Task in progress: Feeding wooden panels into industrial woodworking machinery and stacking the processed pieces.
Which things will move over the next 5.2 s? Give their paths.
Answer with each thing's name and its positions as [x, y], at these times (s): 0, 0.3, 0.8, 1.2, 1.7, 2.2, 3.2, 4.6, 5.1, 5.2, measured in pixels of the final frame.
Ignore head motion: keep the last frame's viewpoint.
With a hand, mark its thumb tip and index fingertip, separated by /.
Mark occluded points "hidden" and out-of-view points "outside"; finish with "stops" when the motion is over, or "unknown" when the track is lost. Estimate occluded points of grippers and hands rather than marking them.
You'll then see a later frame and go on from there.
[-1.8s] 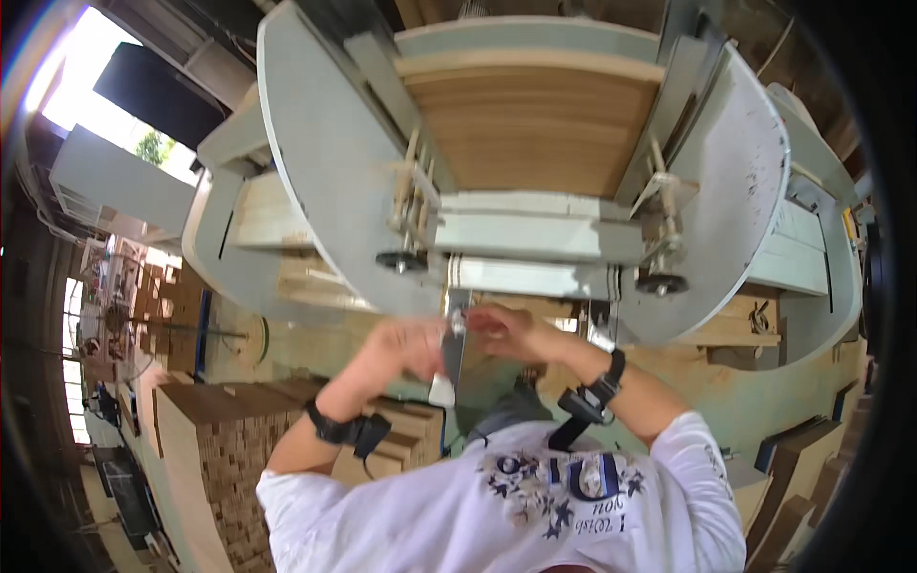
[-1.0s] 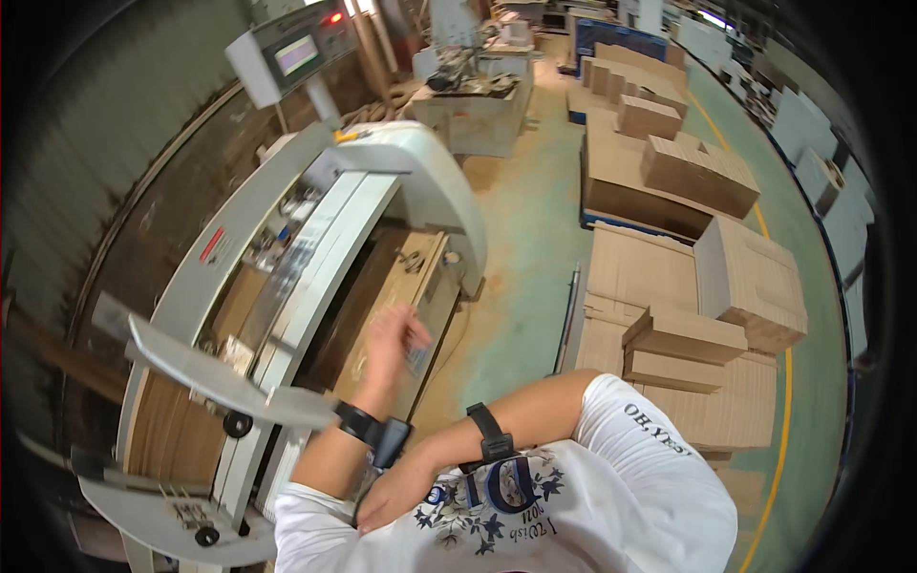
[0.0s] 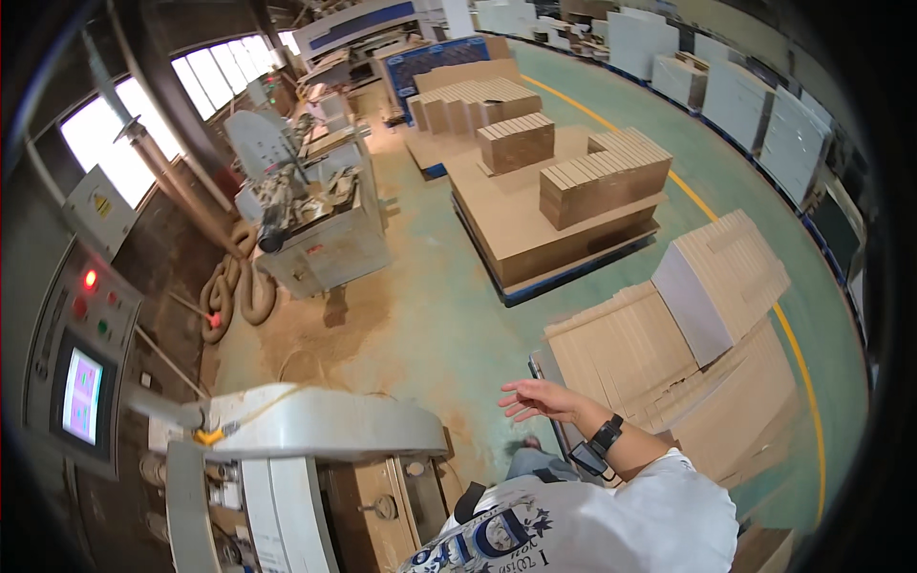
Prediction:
ribbed metal block: hidden hidden hidden [350, 133] [350, 133] [350, 133] [371, 130] [310, 156] [322, 148] [315, 150]
stack of drilled wooden panels: hidden hidden hidden [325, 145] [325, 145] [325, 145] [329, 143] [335, 148] [348, 137] [347, 135]
left hand: [432, 462]/[437, 462] [420, 411]/[423, 412] [353, 404]/[355, 405] [357, 214]/[359, 216] [404, 206]/[408, 210] [362, 155]/[362, 157] [357, 144]/[349, 142] [352, 147]/[338, 144] [375, 136]/[359, 136] [374, 135]/[359, 135]
right hand: [520, 384]/[504, 387] [506, 293]/[496, 299] [486, 225]/[478, 233] [513, 200]/[510, 208] [508, 175]/[508, 182] [385, 141]/[381, 138] [381, 132]/[376, 133] [314, 156]/[308, 167] [326, 151]/[321, 161] [323, 153]/[316, 162]

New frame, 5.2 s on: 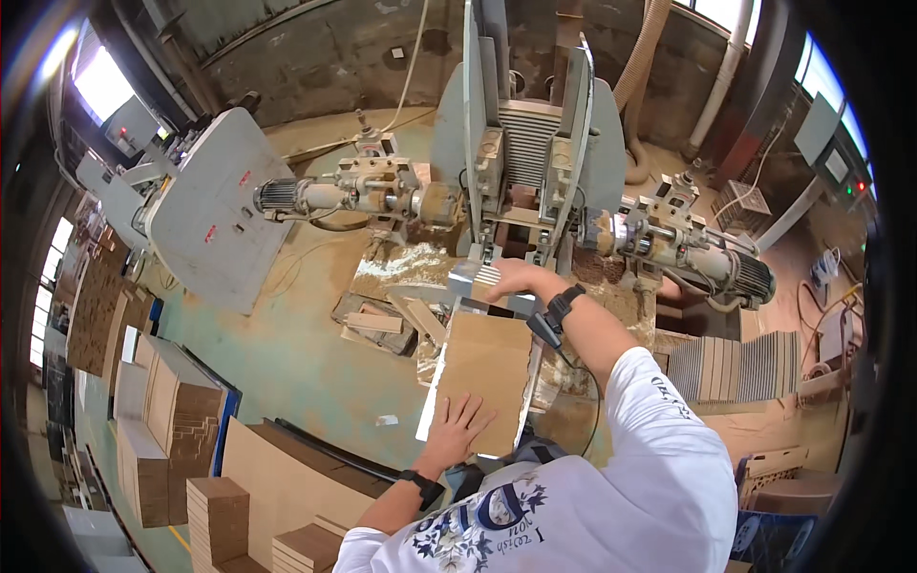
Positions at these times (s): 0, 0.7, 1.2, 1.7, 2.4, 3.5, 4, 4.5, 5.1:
ribbed metal block: [479, 278] [510, 279] stops
stack of drilled wooden panels: [483, 380] [488, 383] [494, 356] [490, 362] [483, 370] [472, 345] [479, 350] [488, 363] [530, 368]
left hand: [473, 445]/[496, 413] [484, 435]/[502, 406] [488, 423]/[505, 374] unknown
right hand: [493, 300]/[501, 279] [494, 332]/[499, 310] [495, 317]/[492, 282] unknown

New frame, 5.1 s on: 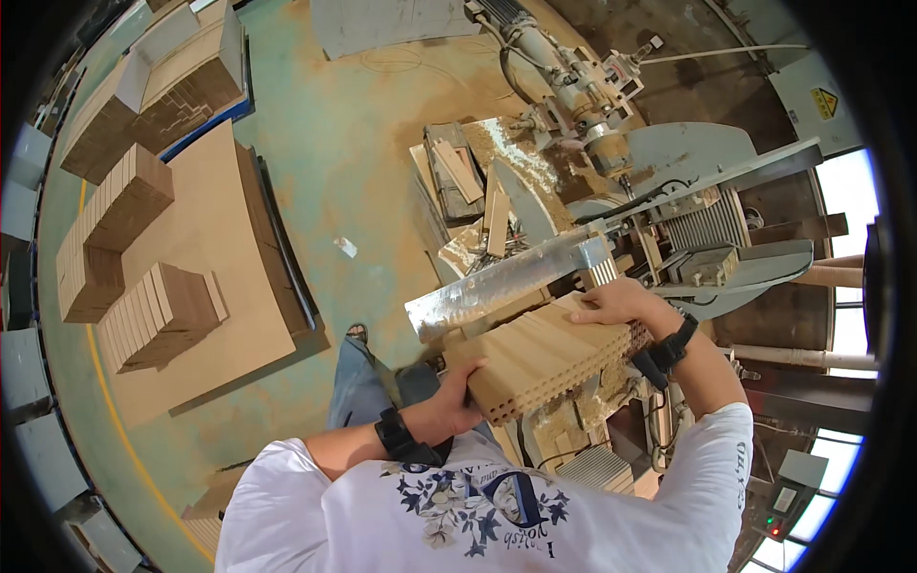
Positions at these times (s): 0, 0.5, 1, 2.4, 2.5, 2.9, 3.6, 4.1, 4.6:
stack of drilled wooden panels: [547, 355] [501, 306] [321, 267] [232, 297] [229, 295] [227, 301] [204, 308] [194, 305] [194, 305]
small flat wooden panel: hidden hidden hidden hidden hidden hidden hidden [196, 287] [242, 300]
left hand: [481, 358]/[496, 359] [448, 295]/[472, 302] [236, 262]/[254, 250] [205, 312]/[212, 316] [201, 312]/[207, 315] [197, 314]/[203, 315] [175, 326]/[169, 327] [185, 309]/[186, 307] unknown
right hand: [571, 322]/[588, 304] [555, 312]/[571, 277] [367, 256]/[383, 241] [228, 274]/[229, 290] [221, 275]/[219, 293] [225, 276]/[222, 291] [197, 286]/[208, 277] [198, 298]/[208, 282] [243, 309]/[250, 293]

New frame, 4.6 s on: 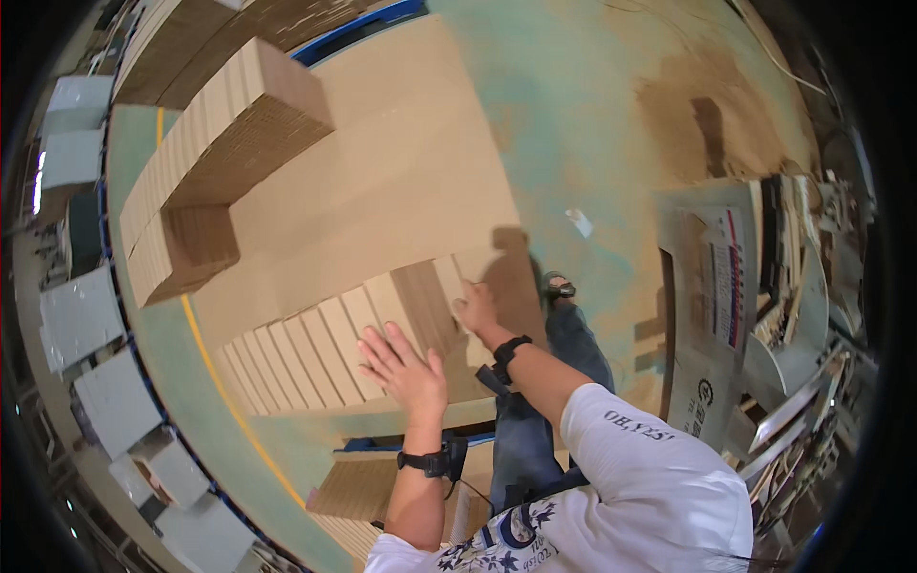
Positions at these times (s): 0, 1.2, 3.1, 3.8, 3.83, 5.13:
stack of white-edged wooden panels: hidden hidden [718, 533] [725, 536] [727, 534] [737, 523]
right hand: [458, 305]/[467, 281] [777, 376]/[795, 375] [694, 548]/[696, 535] [699, 557]/[700, 543] [701, 555]/[702, 540] [726, 548]/[747, 541]

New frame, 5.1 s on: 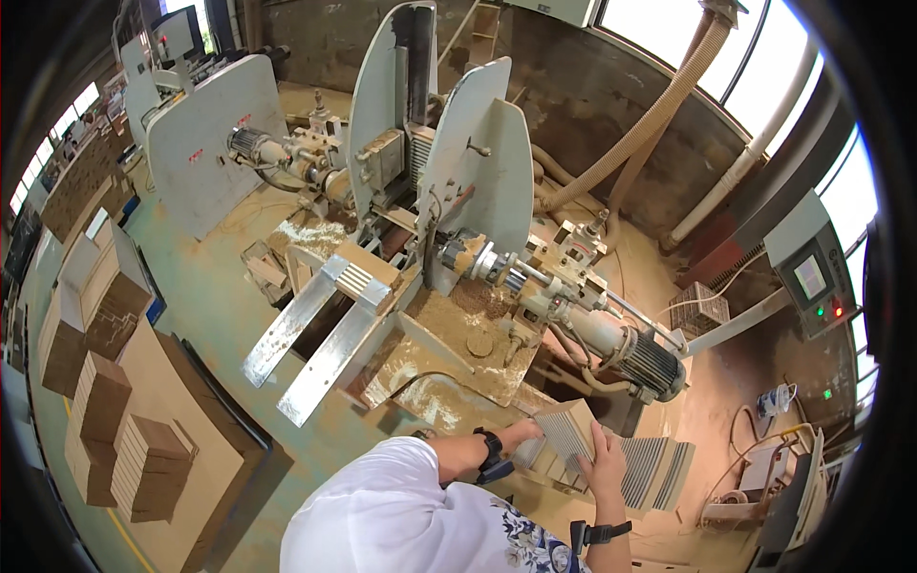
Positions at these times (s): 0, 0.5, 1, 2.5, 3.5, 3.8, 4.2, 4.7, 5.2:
stack of white-edged wooden panels: [567, 433] [578, 400] [573, 136] [447, 126] hidden hidden hidden hidden hidden
stack of white-edged wooden panels: [647, 469] [647, 469] [647, 469] [647, 469] [647, 469] [642, 466] [654, 469] [600, 432] [585, 433]
left hand: [544, 433]/[553, 425] [558, 410]/[558, 397] [541, 167]/[540, 159] [420, 126]/[427, 139] [643, 402]/[624, 407] [654, 420]/[636, 427] [659, 423]/[648, 433] [579, 384]/[573, 395] [551, 388]/[553, 399]
right hand: [582, 464]/[598, 426] [597, 437]/[612, 388] [627, 154]/[602, 42] [472, 70]/[476, 70] [604, 509]/[590, 497] [609, 501]/[601, 486] [621, 504]/[615, 488] [598, 461]/[578, 448] [587, 453]/[572, 443]

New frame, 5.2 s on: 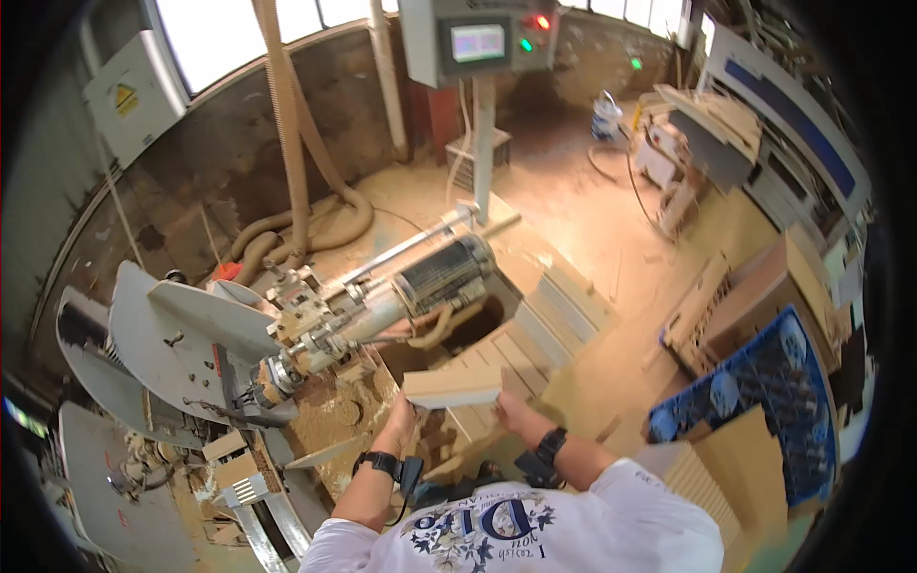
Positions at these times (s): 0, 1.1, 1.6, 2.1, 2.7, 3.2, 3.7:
stack of white-edged wooden panels: [453, 387] [405, 388] [156, 384] [42, 330] [87, 321] [73, 349] [73, 349]
left hand: [400, 390]/[417, 388] [414, 390]/[418, 384] [201, 374]/[202, 366] [61, 329]/[73, 318] [104, 326]/[121, 324] [126, 479]/[138, 483] outside
right hand: [489, 378]/[476, 381] [432, 383]/[386, 362] [159, 372]/[99, 358] [39, 316]/[14, 315] [89, 298]/[67, 296] [92, 318]/[86, 276] [101, 319]/[96, 277]

